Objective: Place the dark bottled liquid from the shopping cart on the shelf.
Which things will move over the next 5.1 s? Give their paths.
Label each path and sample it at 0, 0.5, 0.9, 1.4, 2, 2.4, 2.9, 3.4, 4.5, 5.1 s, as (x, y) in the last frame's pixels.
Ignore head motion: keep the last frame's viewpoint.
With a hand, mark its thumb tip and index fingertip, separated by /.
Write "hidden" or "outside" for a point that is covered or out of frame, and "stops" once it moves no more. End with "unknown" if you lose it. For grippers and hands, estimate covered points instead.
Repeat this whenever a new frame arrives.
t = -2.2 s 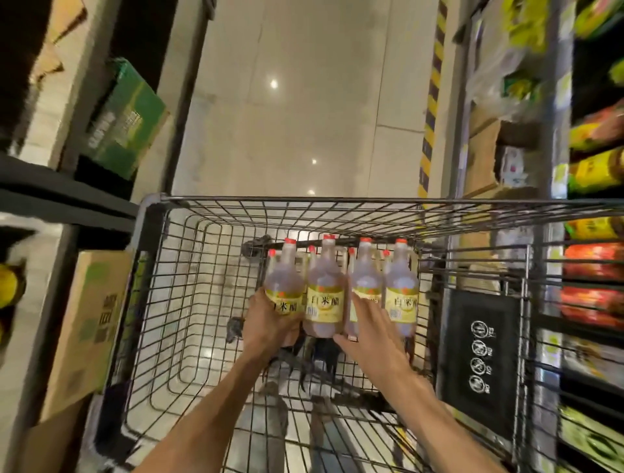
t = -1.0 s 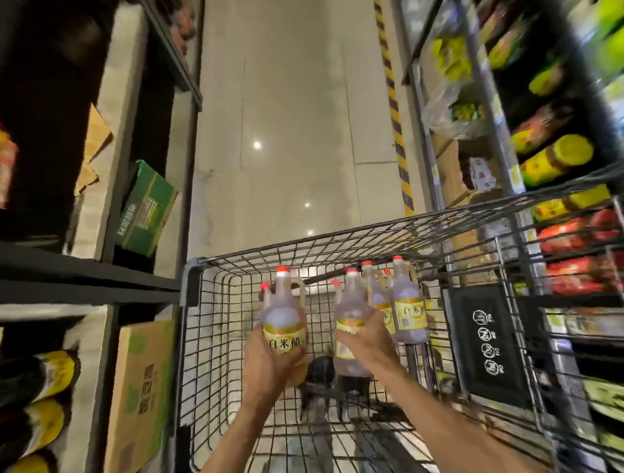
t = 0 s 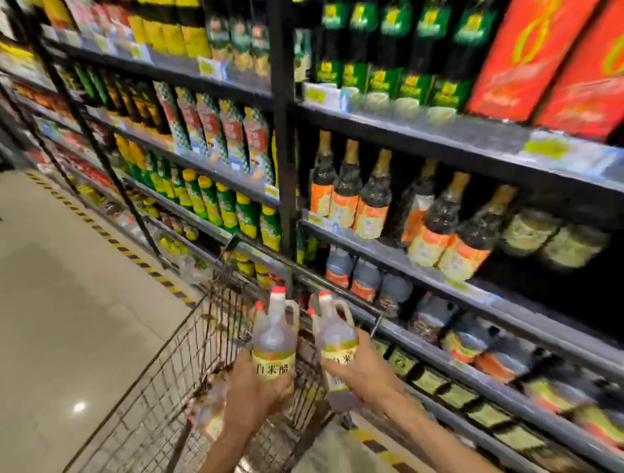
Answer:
white rice vinegar jug with yellow label: (274, 351) (447, 345) (539, 299) (531, 244) (525, 244) (524, 241) (524, 240) (526, 242) (521, 249) (521, 249)
white rice vinegar jug with yellow label: (337, 353) (589, 402) outside outside outside (602, 263) (599, 260) (601, 262) hidden hidden
left hand: (292, 376)/(267, 347) (488, 389)/(452, 334) (590, 338)/(550, 298) (564, 270)/(525, 238) (546, 266)/(511, 239) (528, 275)/(504, 236) (528, 273)/(505, 236) (533, 273)/(502, 233) (314, 398)/(286, 369) (204, 403)/(181, 396)
right hand: (317, 362)/(339, 340) (537, 391)/(564, 382) outside outside (589, 284)/outside (550, 293)/(589, 291) (544, 291)/(586, 289) (546, 295)/(587, 290) (351, 382)/(337, 327) (234, 393)/(223, 361)

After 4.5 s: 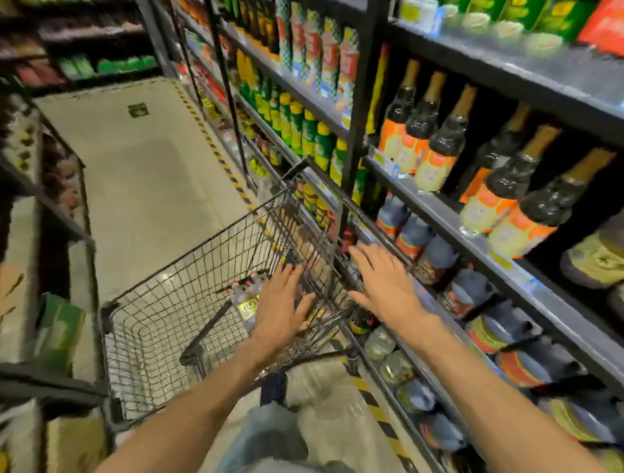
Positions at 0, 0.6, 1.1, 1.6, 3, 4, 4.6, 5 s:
white rice vinegar jug with yellow label: (245, 304) (245, 304) (245, 304) (241, 303) (211, 297) (374, 276) (603, 305) outside
white rice vinegar jug with yellow label: (261, 291) (261, 291) (261, 291) (261, 291) (249, 279) (447, 299) outside outside
left hand: (313, 290)/(300, 263) (237, 274)/(224, 264) (255, 298)/(238, 295) (254, 299)/(236, 300) (221, 295)/(207, 293) (384, 305)/(371, 263) (619, 333)/(599, 288) outside
right hand: (349, 294)/(354, 247) (260, 278)/(260, 253) (257, 291)/(259, 271) (260, 295)/(265, 282) (243, 288)/(252, 282) (427, 302)/(455, 291) outside outside

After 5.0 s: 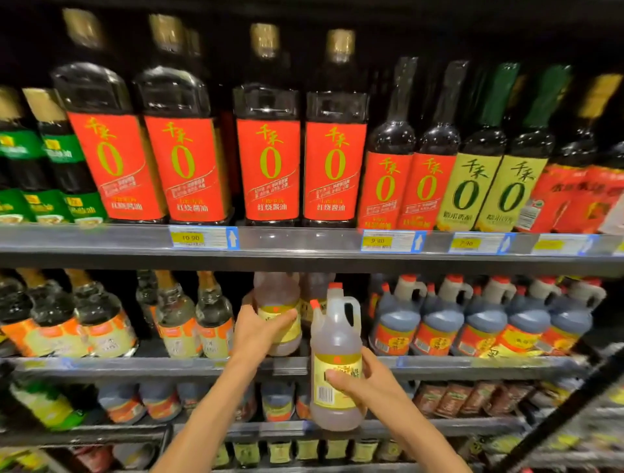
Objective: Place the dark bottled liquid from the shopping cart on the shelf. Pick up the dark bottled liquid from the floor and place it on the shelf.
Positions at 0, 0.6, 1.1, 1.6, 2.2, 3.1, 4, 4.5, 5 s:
white rice vinegar jug with yellow label: (277, 310) (271, 317) (269, 317) (269, 315) (269, 316) (268, 320) hidden hidden hidden
white rice vinegar jug with yellow label: (336, 363) (326, 331) (323, 317) (315, 315) (314, 316) (313, 320) hidden hidden hidden
left hand: (297, 313)/(266, 295) (287, 334)/(266, 323) (284, 336)/(265, 324) (283, 340)/(264, 325) (281, 341)/(264, 325) (301, 397)/(276, 349) outside outside unknown
right hand: (328, 372)/(336, 348) (319, 347)/(331, 320) (311, 346)/(332, 314) (306, 347)/(327, 319) (303, 347)/(327, 319) (336, 399)/(354, 349) outside unknown

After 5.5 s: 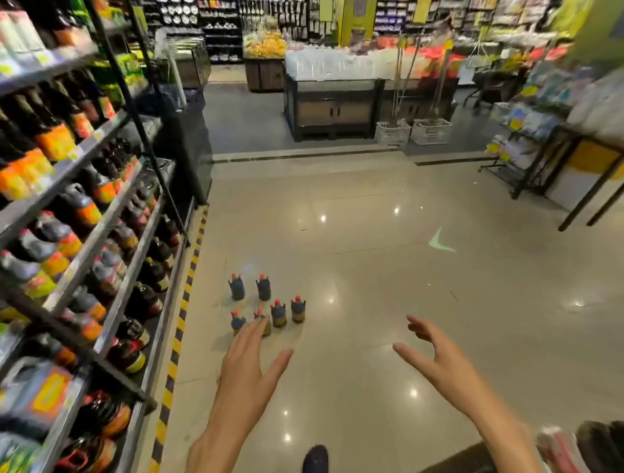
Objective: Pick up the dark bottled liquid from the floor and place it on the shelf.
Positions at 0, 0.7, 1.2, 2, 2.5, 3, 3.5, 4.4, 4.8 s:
dark soy sauce jug with red cap: (263, 288) (263, 288) (263, 288) (263, 288) (263, 288) (263, 288) (263, 285) (277, 266) (295, 224)
dark soy sauce jug with red cap: (237, 287) (237, 287) (237, 287) (237, 287) (237, 287) (237, 287) (237, 287) (249, 270) (270, 232)
left hand: (287, 346)/(263, 313) (332, 178)/(318, 168) (296, 146)/(282, 144) (219, 156)/(209, 165) (239, 208)/(242, 218) (254, 273)/(268, 281) (256, 280)/(266, 286) (270, 261)/(280, 266) (286, 221)/(299, 223)
right hand: (396, 345)/(407, 316) (381, 178)/(387, 169) (326, 139)/(324, 132) (215, 140)/(199, 141) (216, 196)/(203, 203) (239, 256)/(227, 268) (239, 269)/(228, 280) (256, 265)/(248, 272) (275, 224)/(268, 237)

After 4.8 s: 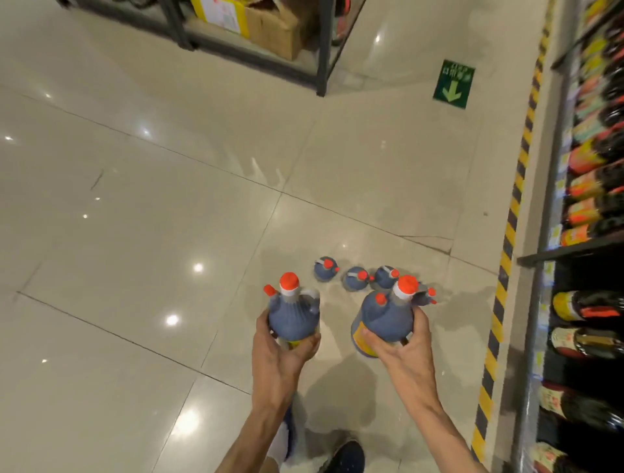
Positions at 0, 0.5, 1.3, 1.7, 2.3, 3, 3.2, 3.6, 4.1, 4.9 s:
dark soy sauce jug with red cap: (293, 317) hidden hidden outside outside outside outside outside outside outside
dark soy sauce jug with red cap: (384, 318) outside outside outside outside outside outside outside outside outside
left hand: (315, 341)/(284, 308) outside unknown
right hand: (360, 334)/(398, 298) (279, 17)/outside unknown

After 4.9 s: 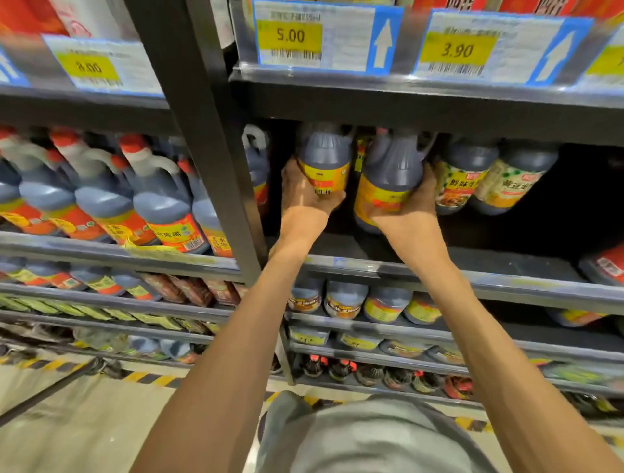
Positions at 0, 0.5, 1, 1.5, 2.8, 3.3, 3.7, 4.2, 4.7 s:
dark soy sauce jug with red cap: (389, 182) (379, 172) (379, 168) (379, 166) hidden hidden hidden hidden hidden
left hand: (342, 192)/(295, 161) (345, 193)/(299, 165) (340, 195)/(298, 166) (346, 195)/(296, 162) outside outside outside outside outside
right hand: (363, 204)/(406, 170) (356, 201)/(396, 172) (349, 195)/(401, 168) (352, 199)/(397, 172) unknown

